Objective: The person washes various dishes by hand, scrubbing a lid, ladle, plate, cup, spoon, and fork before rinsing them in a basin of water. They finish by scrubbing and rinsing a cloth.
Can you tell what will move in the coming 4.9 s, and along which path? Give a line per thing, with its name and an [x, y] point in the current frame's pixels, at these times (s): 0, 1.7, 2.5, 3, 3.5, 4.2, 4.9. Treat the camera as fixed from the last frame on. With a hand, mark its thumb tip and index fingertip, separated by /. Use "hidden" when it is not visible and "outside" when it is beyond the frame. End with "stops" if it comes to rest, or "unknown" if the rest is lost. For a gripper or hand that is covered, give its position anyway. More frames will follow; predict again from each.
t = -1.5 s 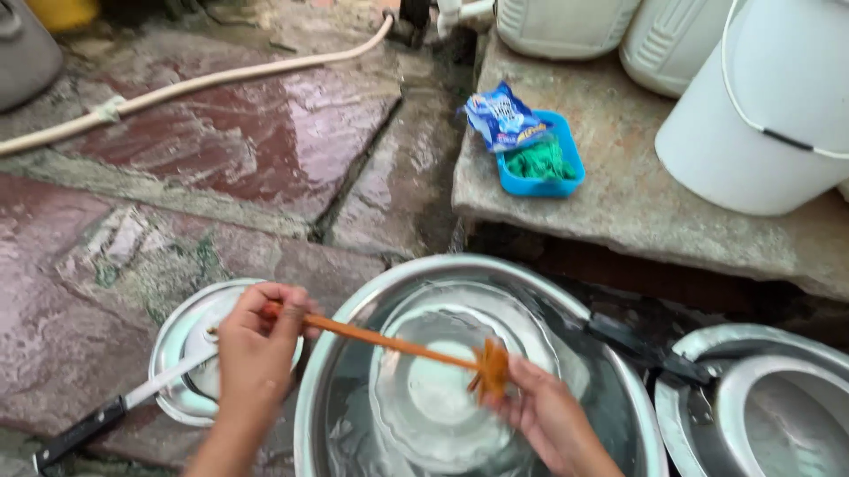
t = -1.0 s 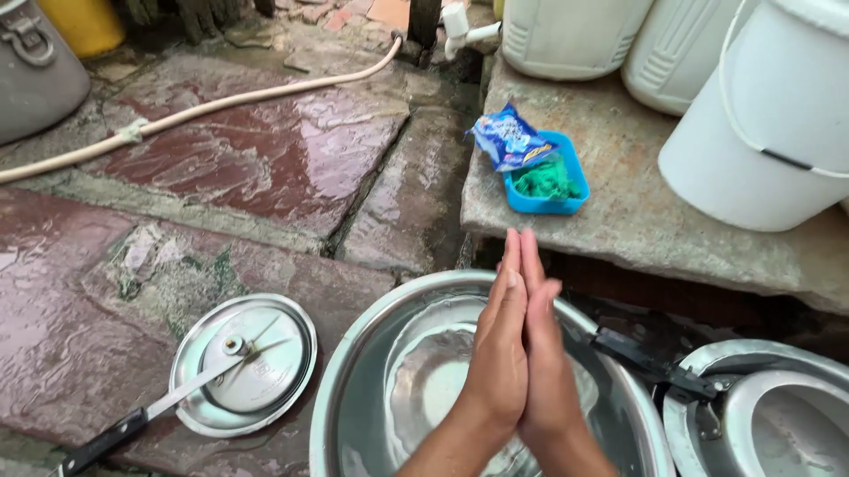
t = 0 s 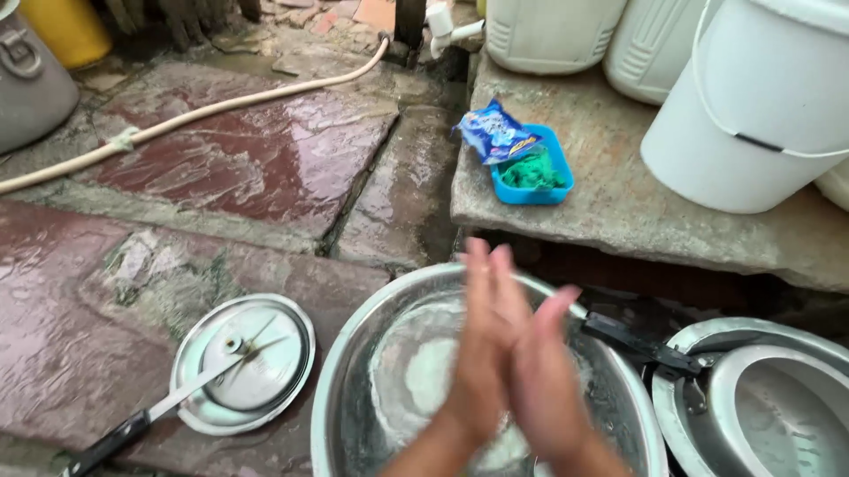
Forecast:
orange wooden whisk: hidden [478, 428] [446, 418] [464, 402] [422, 410] [451, 418] [416, 407]
left hand: [509, 324]/[478, 255] [442, 468]/outside unknown
right hand: [574, 295]/[495, 257] [500, 390]/[501, 377] [456, 395]/[461, 358] [489, 366]/[483, 343] [467, 384]/[451, 380] [482, 387]/[493, 378] [459, 405]/[440, 399]

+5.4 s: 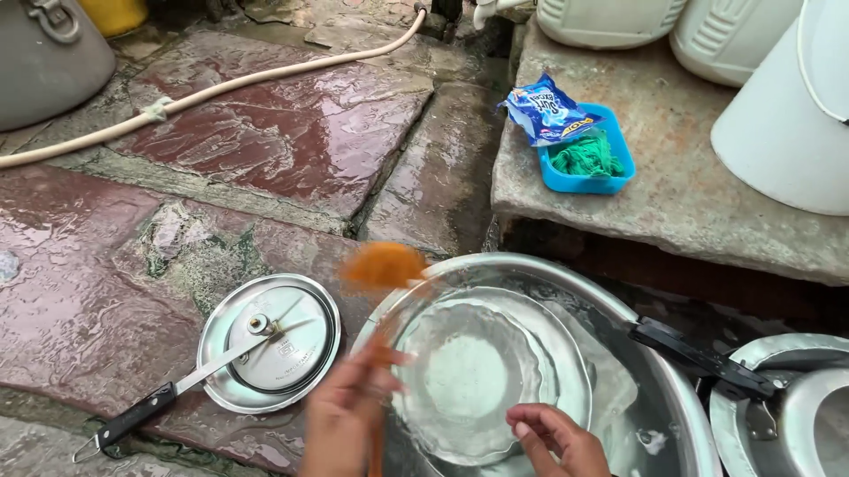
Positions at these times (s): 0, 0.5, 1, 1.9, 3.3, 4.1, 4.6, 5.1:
orange wooden whisk: [379, 364] [212, 353] [267, 382] [252, 415] stops
small steel cup: outside outside outside outside outside [497, 457] outside outside
left hand: [386, 371]/[387, 336] [214, 351]/[208, 329] [262, 382]/[244, 358] [433, 426]/[435, 411] [456, 431]/[474, 440] [460, 421]/[455, 402] [456, 419]/[484, 429] [508, 465]/[461, 430]
right hand: [521, 422]/[513, 415] [520, 432]/[513, 423] [514, 440]/[505, 427] outside/[581, 458] unknown

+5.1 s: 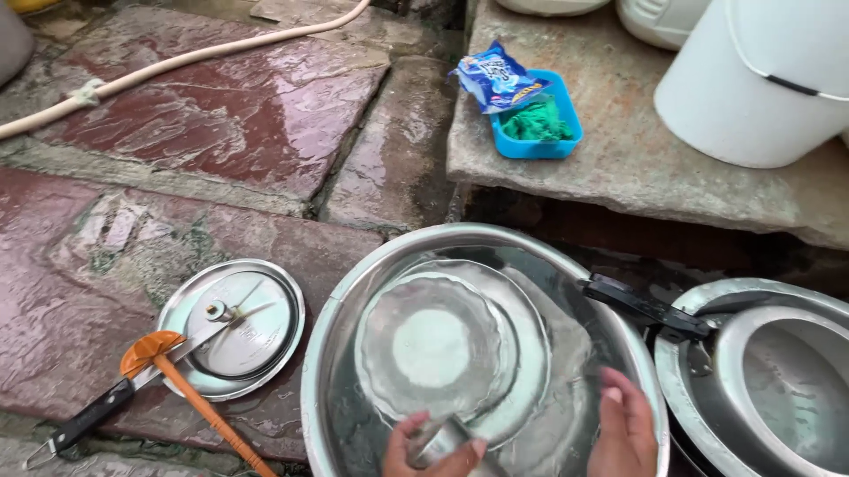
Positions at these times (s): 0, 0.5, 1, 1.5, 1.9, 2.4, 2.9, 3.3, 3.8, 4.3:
small steel cup: [454, 450] [490, 432] [430, 410] [473, 420] [431, 387] [456, 406] [434, 369] [439, 352] [448, 348] [449, 350]
left hand: [472, 434]/[428, 405] [505, 458]/[469, 356] [411, 394]/[392, 369] [458, 369]/[473, 363] [406, 350]/[399, 340] [416, 377]/[424, 369] [427, 330]/[417, 342] [424, 304]/[423, 323] [433, 311]/[420, 334] [427, 320]/[411, 337]
right hand: [600, 394]/[590, 376] [486, 433]/[501, 389] [596, 411]/[587, 402] [471, 475]/[458, 400] [595, 419]/[601, 413] [488, 407]/[481, 387] [427, 422]/[416, 392] [434, 409]/[449, 390] [442, 403]/[441, 389] [436, 365]/[435, 347]

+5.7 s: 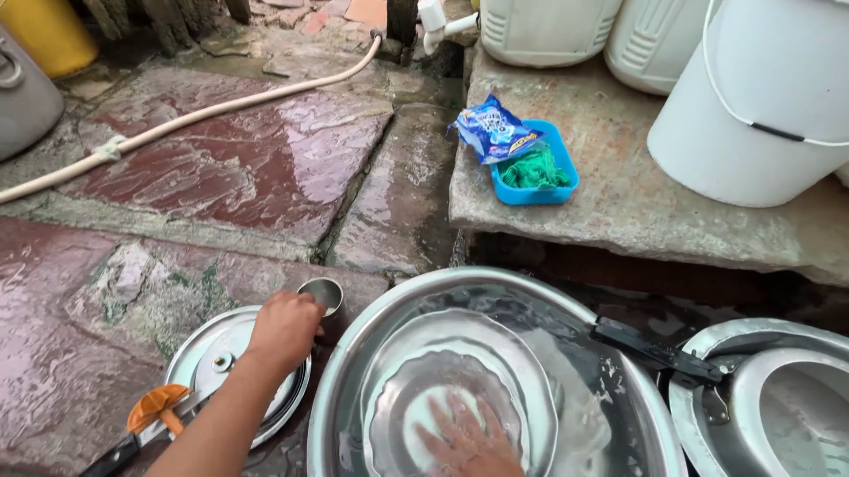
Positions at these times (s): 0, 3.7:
scalloped steel plate: [446, 421] [352, 428]
left hand: [314, 322]/[317, 316] [321, 464]/[352, 434]
right hand: [428, 476]/[423, 421] [462, 429]/[459, 383]

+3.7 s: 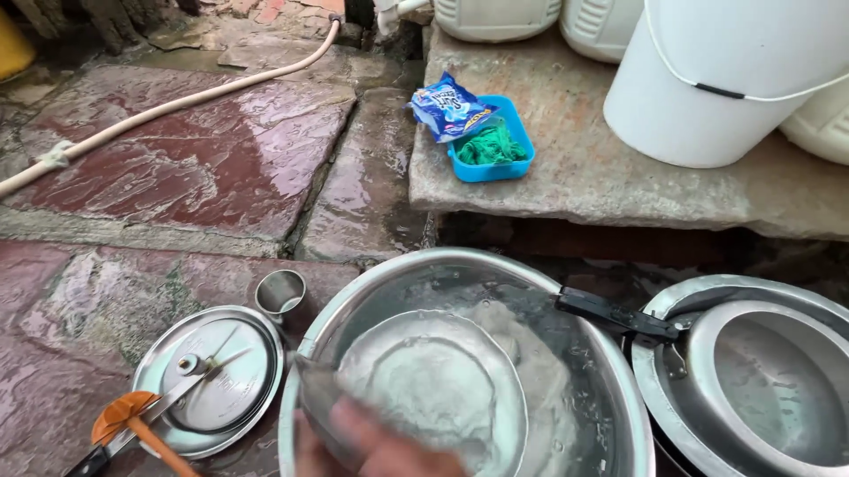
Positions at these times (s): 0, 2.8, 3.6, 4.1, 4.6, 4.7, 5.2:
scalloped steel plate: [332, 413] hidden [407, 418] [453, 399] [447, 386] [469, 395] [444, 370]
right hand: [432, 403]/[429, 360] [487, 345]/[479, 338] [501, 362]/[497, 386] [472, 392]/[495, 344] [451, 434]/[465, 370] [434, 407]/[446, 351] [514, 393]/[508, 373]

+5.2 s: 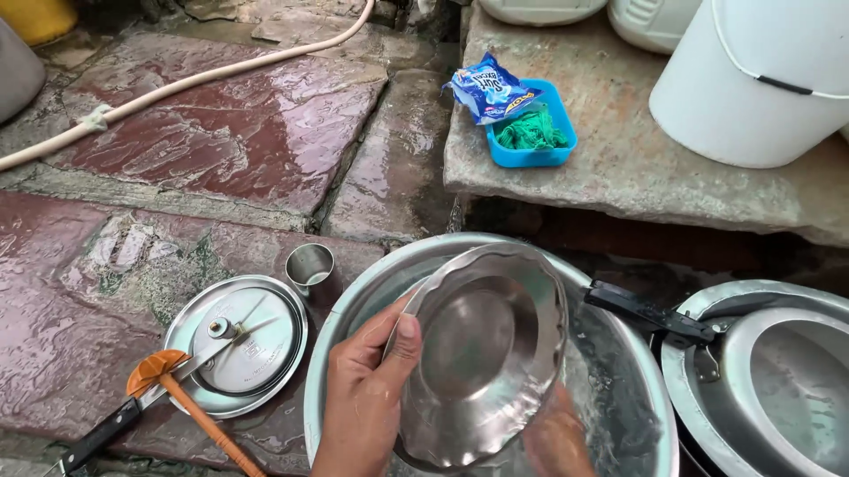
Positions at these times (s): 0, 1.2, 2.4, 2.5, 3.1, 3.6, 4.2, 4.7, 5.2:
scalloped steel plate: [475, 351] hidden [87, 378] stops
large smooth-rimmed steel plate: [469, 372] [469, 372] [473, 355] [462, 369] [477, 365] stops
dark steel ladle: hidden hidden [593, 384] [625, 386] [474, 365] [443, 363] [445, 376] [447, 379] [432, 389]
shiny steel ladle: hidden hidden hidden hidden [574, 390] [495, 376] hidden hidden hidden
right hand: [529, 380]/[524, 361] [519, 372]/[518, 360] [633, 364]/[620, 365] [649, 356]/[629, 353] [574, 373]/[616, 325] [511, 390]/[515, 357] [465, 420]/[460, 379] [476, 427]/[446, 401] [502, 351]/[482, 339]

